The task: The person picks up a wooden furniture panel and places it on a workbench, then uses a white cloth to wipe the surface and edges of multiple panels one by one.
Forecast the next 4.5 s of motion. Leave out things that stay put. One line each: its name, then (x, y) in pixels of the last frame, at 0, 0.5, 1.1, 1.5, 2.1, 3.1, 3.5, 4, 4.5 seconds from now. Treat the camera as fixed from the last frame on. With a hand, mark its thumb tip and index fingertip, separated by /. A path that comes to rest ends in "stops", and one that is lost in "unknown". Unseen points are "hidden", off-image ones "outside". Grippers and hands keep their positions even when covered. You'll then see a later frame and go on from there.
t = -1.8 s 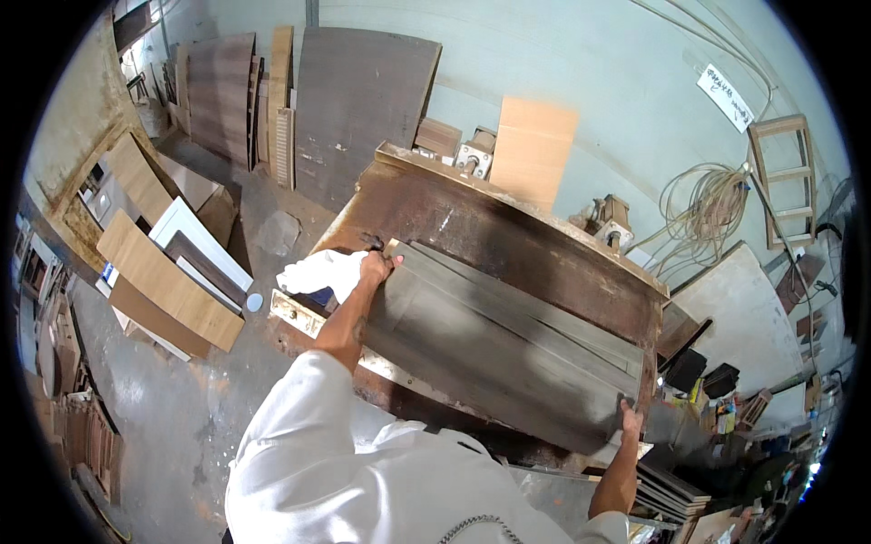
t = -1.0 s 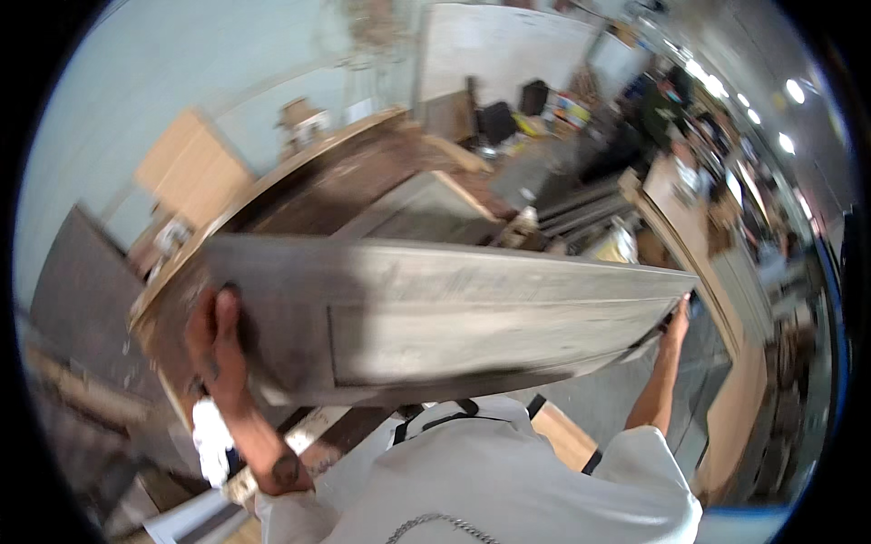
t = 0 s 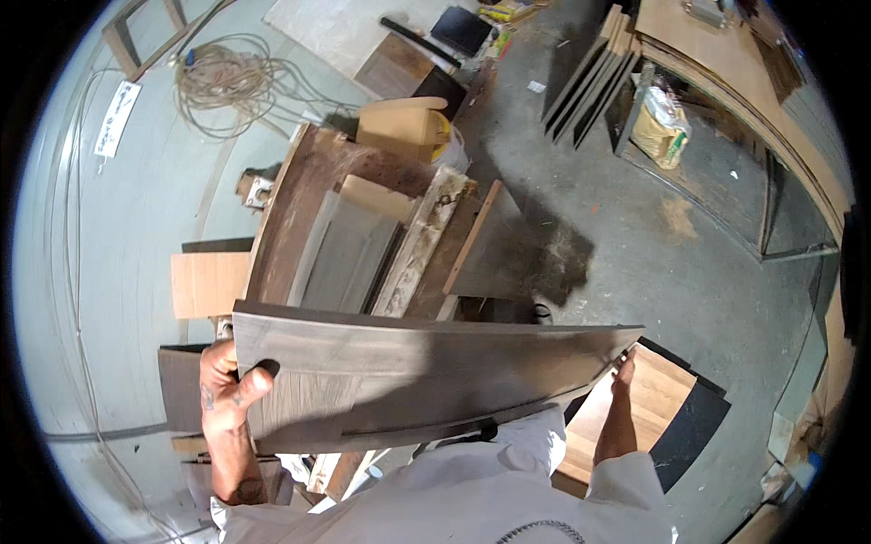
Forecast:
grey wooden door panel: (435, 381) (428, 370) (343, 332) (353, 359) stops
grey wooden door panel: (493, 252) (493, 252) (493, 252) (493, 252) (489, 251) (242, 254) (276, 305) (289, 302) (294, 290)
left hand: (265, 381)/(274, 360) (247, 377)/(257, 381) (281, 421)/(284, 419) (294, 444)/(301, 446) (327, 398)/(329, 394) (233, 346)/(250, 319) (254, 369)/(264, 347) (267, 340)/(282, 327) (266, 356)/(259, 370)
right hand: (633, 347)/(622, 347) (615, 278)/(617, 281) (371, 184)/(376, 167) (462, 207)/(493, 194) (489, 223)/(501, 231) (519, 278)/(580, 262) (432, 164)/(477, 165) (325, 147)/(347, 134) (320, 191)/(322, 163)

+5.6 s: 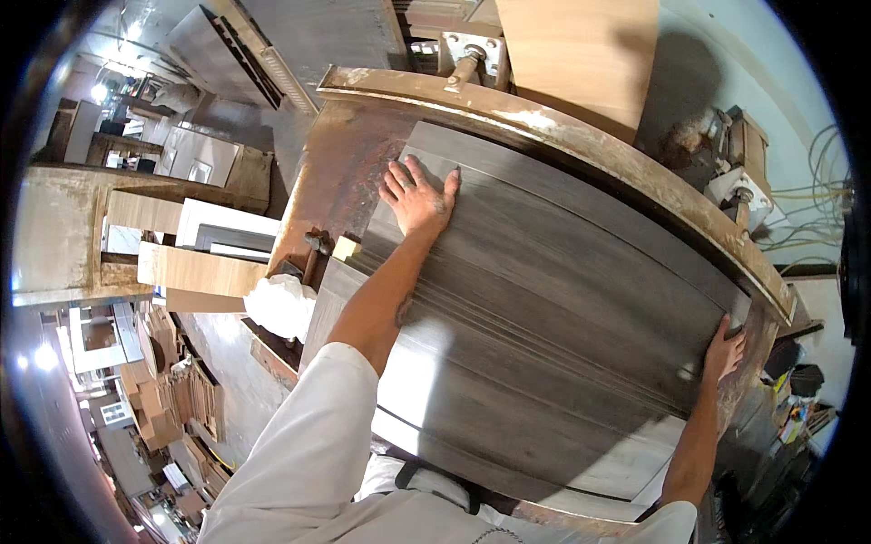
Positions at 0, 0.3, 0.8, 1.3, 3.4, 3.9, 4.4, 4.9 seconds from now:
white cloth: (282, 306) (282, 306) (282, 306) (282, 306) (282, 306) (297, 307) (338, 193) (383, 168)

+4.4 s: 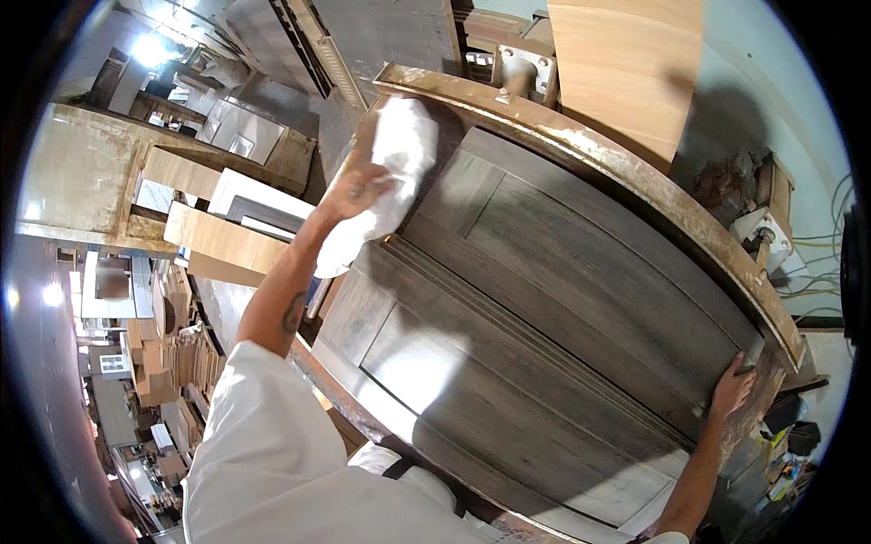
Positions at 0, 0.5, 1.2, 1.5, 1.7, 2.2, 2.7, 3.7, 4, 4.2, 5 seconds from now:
grey wooden door panel: (592, 279) (593, 281) (586, 277) (608, 291) (610, 282) (708, 378) (698, 358) stops
white cloth: (388, 177) (431, 164) (437, 143) (458, 175) (505, 200) (678, 367) (726, 506) (727, 438) (731, 433) (735, 433) (745, 393)
left hand: (384, 188)/(386, 176) (441, 220)/(434, 186) (447, 168)/(446, 148) (500, 210)/(492, 172) (527, 240)/(536, 217) (633, 384)/(624, 348) (659, 368)/(657, 335) (662, 356)/(682, 326) unknown
right hand: (739, 356)/(755, 369) (741, 363)/(757, 378) (740, 358)/(756, 373) (738, 365)/(754, 380) (739, 359)/(752, 373) (612, 477)/(608, 448) (743, 498)/(737, 495) (706, 411)/(729, 404) (710, 414)/(725, 404) (715, 414)/(726, 409) (722, 378)/(729, 370)

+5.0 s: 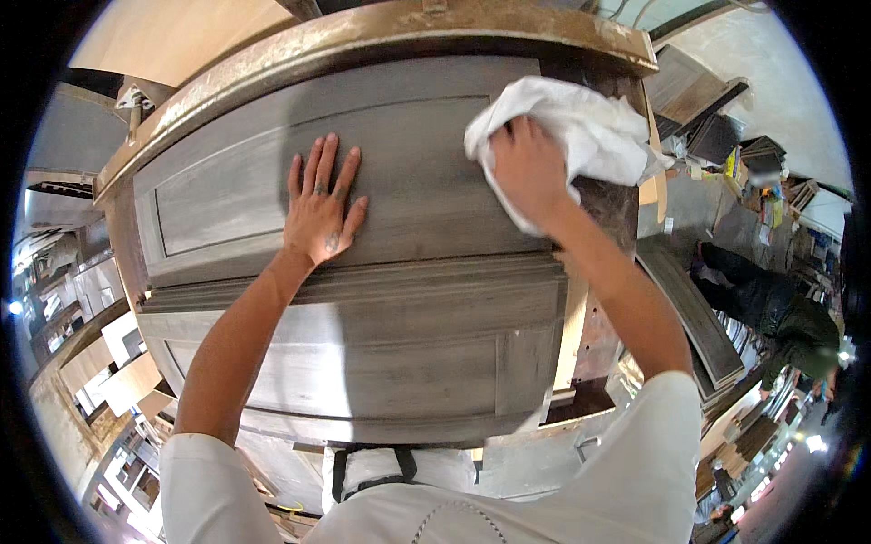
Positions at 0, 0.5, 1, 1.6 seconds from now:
white cloth: (561, 139) (601, 107) (587, 140) (560, 117)
right hand: (498, 146)/(502, 130) (557, 127)/(564, 112) (537, 185)/(537, 170) (525, 146)/(536, 121)

